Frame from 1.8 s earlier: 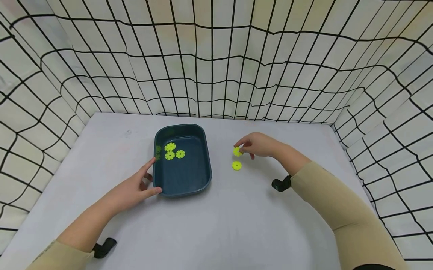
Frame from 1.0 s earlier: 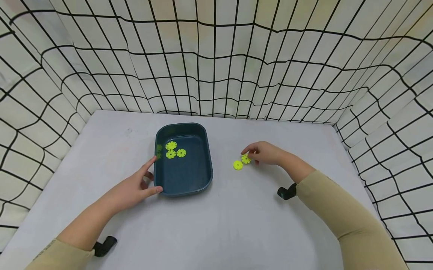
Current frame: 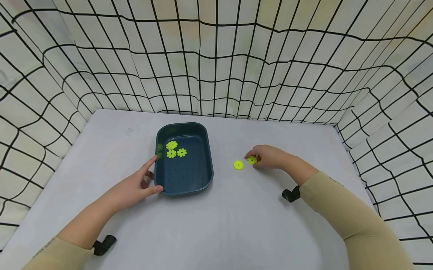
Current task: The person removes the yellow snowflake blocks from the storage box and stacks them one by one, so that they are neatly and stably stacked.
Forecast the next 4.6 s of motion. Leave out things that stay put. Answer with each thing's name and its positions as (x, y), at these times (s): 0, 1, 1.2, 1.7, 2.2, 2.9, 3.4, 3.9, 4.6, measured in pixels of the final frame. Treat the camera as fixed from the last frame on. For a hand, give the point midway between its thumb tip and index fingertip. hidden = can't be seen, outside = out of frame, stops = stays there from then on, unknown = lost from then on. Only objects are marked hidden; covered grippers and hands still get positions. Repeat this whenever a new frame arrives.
yellow snowflake block: (252, 160) (251, 156) (253, 157) (254, 158) (248, 158) (239, 164) stops
right hand: (240, 162) (241, 157) (241, 158) (244, 159) (237, 160) (229, 166) (227, 167) (229, 166) (224, 157)

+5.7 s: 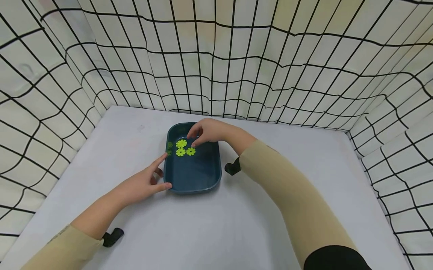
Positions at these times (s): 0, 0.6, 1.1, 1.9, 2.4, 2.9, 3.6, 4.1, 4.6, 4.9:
yellow snowflake block: (191, 151) (191, 151) (190, 151) (191, 152) (191, 151) (192, 149) (194, 145) (194, 140) (210, 140) (228, 147)
right hand: (182, 143) (181, 150) (182, 152) (184, 151) (183, 152) (182, 150) (185, 147) (186, 141) (203, 141) (221, 148)

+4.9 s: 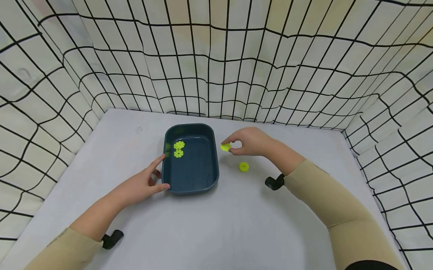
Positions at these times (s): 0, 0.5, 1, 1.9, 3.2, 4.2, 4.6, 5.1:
yellow snowflake block: (225, 147) (247, 162) (241, 163) (234, 161) (237, 156) (243, 163) stops
right hand: (218, 148) (240, 163) (240, 165) (228, 159) (230, 153) (235, 160) stops

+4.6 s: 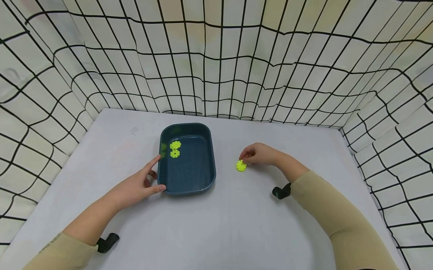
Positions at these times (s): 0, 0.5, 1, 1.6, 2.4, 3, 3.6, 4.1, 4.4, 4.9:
right hand: (233, 162) (233, 163) (233, 160) (216, 144) (170, 136) (164, 153) (168, 156) (172, 156) (173, 155) (171, 150)

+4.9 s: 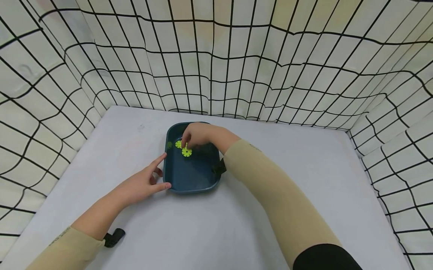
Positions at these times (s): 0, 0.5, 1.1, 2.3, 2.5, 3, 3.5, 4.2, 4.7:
yellow snowflake block: (187, 151) (193, 139) (224, 146) (246, 163) stops
right hand: (177, 148) (184, 135) (216, 142) (238, 160) (239, 160) (240, 160) (237, 165) (237, 166) (237, 160)

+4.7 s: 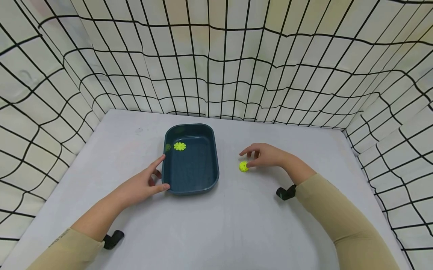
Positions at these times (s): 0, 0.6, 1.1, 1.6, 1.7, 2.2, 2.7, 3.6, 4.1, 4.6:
yellow snowflake block: (181, 146) (181, 146) (181, 146) (181, 146) (181, 146) (180, 146) (182, 148) (188, 151) (190, 153) (188, 145)
right hand: (234, 161) (223, 148) (194, 138) (169, 136) (167, 137) (171, 145) (174, 148) (180, 152) (181, 150) (179, 141)

